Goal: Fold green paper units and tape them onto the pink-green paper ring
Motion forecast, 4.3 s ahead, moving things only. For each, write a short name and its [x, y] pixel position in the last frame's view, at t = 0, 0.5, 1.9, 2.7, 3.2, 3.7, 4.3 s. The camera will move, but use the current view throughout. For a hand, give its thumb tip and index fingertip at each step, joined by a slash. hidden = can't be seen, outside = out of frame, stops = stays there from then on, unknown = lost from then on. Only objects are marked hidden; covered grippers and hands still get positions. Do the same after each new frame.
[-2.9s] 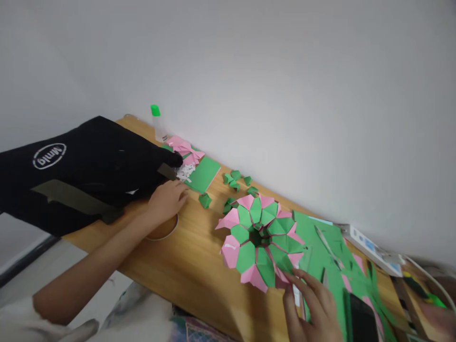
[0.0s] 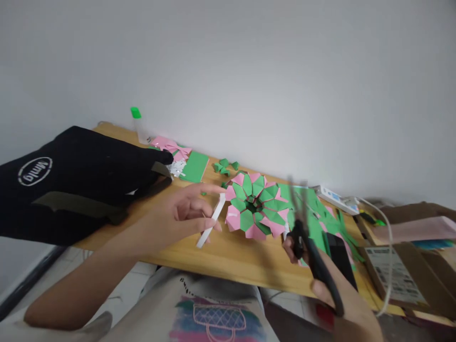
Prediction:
pink-green paper ring: [254, 204] [254, 204] [254, 204] [254, 204] [256, 204] [251, 219] [244, 241]
thin tape roll: [212, 220] [220, 235] [159, 212] stops
black-handled scissors: [308, 245] [283, 253] [311, 247] stops
small white tape piece: hidden [237, 212] [251, 221] [281, 282] [293, 255] [301, 238] hidden
small white tape backing scrap: [232, 216] [232, 216] [232, 216] [232, 216] hidden hidden [277, 273]
left hand: [217, 221]/[225, 194] [227, 233]/[243, 208] [246, 230]/[253, 214] [242, 243]/[260, 242] [253, 210]/[249, 214] unknown
right hand: [312, 284]/[285, 243] [283, 281]/[289, 273] [258, 232]/[253, 229] [283, 283]/[287, 284] [272, 236]/[290, 216] [289, 229]/[292, 213] [283, 233]/[285, 212]

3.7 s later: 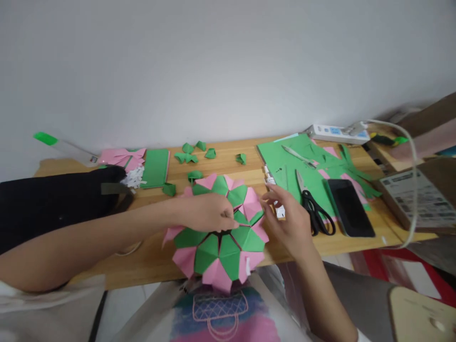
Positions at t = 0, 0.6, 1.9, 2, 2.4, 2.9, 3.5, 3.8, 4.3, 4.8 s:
pink-green paper ring: [223, 207] [219, 235] [221, 229] [221, 229] [222, 229] stops
small white tape piece: [281, 212] hidden hidden hidden hidden hidden hidden hidden [251, 212] [247, 217]
right hand: [267, 204]/[263, 186] [258, 213]/[248, 191] [254, 222]/[254, 195] [254, 220]/[257, 191] [252, 212]/[262, 187] [255, 214]/[261, 189] [256, 212]/[263, 188] [255, 209]/[261, 186] [260, 221]/[251, 212] [262, 220]/[250, 221]

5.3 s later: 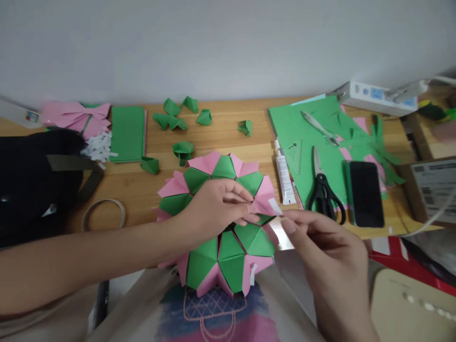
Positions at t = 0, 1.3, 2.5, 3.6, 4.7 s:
small white tape piece: [275, 206] [260, 210] [257, 211] [258, 213] [254, 217]
left hand: [257, 207]/[253, 204] [258, 208]/[257, 204] [258, 205]/[259, 199] [255, 210]/[252, 216] [245, 213]/[234, 229]
right hand: [281, 220]/[279, 215] [262, 211]/[266, 225] [268, 219]/[264, 228] [266, 215]/[271, 231] [256, 221]/[256, 232]

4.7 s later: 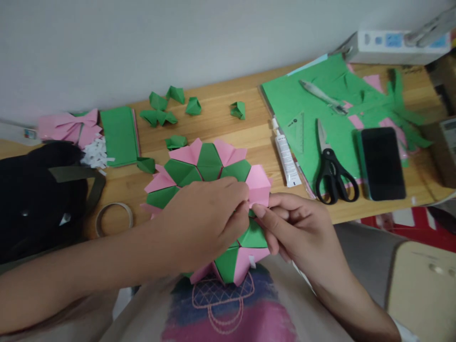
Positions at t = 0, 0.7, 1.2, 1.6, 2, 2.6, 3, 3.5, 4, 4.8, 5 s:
pink-green paper ring: [212, 209] [212, 211] [212, 211] [213, 212] [216, 217] [214, 220] [213, 213] [215, 210] stops
small white tape piece: [251, 204] [251, 202] [251, 200] [251, 201] [147, 139] hidden hidden hidden hidden hidden hidden
small white tape backing scrap: [252, 262] [252, 262] [252, 261] [252, 263] [252, 268] [253, 267] [253, 261] [254, 257] [256, 251] stops
left hand: [241, 201]/[231, 218] [237, 200]/[234, 216] [240, 202]/[237, 213] [236, 201]/[229, 214] [135, 142]/[131, 157] unknown
right hand: [252, 208]/[254, 220] [255, 204]/[248, 214] [255, 202]/[252, 216] [255, 203]/[253, 218] [255, 204]/[256, 214] [254, 197]/[262, 216] [259, 193]/[264, 207] [266, 187]/[269, 205] [266, 189]/[264, 202] stops

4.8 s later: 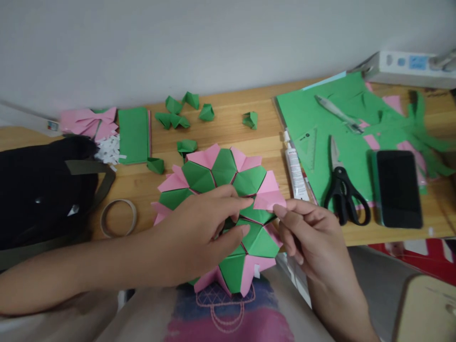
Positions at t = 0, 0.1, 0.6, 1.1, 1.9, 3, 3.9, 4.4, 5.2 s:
pink-green paper ring: [221, 217] [221, 216] [220, 218] [215, 215] hidden [187, 207] [192, 210] [192, 207] [198, 207]
small white tape backing scrap: [256, 272] [257, 272] [257, 273] hidden hidden [220, 237] [92, 125] hidden hidden
left hand: [245, 223]/[249, 224] [245, 225]/[253, 222] [248, 222]/[252, 207] [276, 257]/[267, 236] unknown
right hand: [273, 204]/[269, 218] [272, 205]/[269, 219] [271, 207]/[268, 219] [272, 206]/[268, 221] [275, 248]/[272, 232] [229, 229]/[215, 225] [239, 232]/[218, 227] [237, 229]/[219, 222] [243, 234]/[231, 236]

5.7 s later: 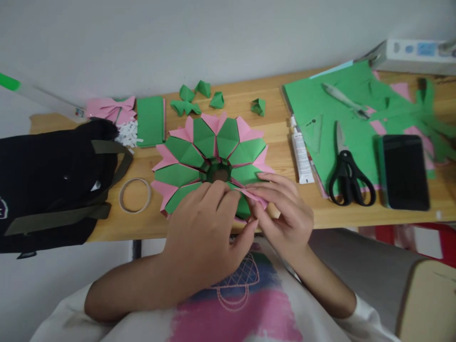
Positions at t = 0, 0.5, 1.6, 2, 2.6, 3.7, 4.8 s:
pink-green paper ring: [214, 171] [214, 172] [214, 169] [216, 170] [216, 169] [213, 169] [205, 177]
left hand: [253, 214]/[243, 207] [244, 210]/[238, 205] [238, 208]/[237, 201] [243, 210]/[241, 200] [247, 215]/[242, 205] [243, 217]/[238, 208] [201, 244]/[200, 230]
right hand: [253, 198]/[244, 194] [255, 197]/[246, 192] [265, 203]/[253, 200] [268, 207]/[255, 205] [264, 205]/[254, 210] [256, 214]/[246, 216] [246, 201]/[241, 197]

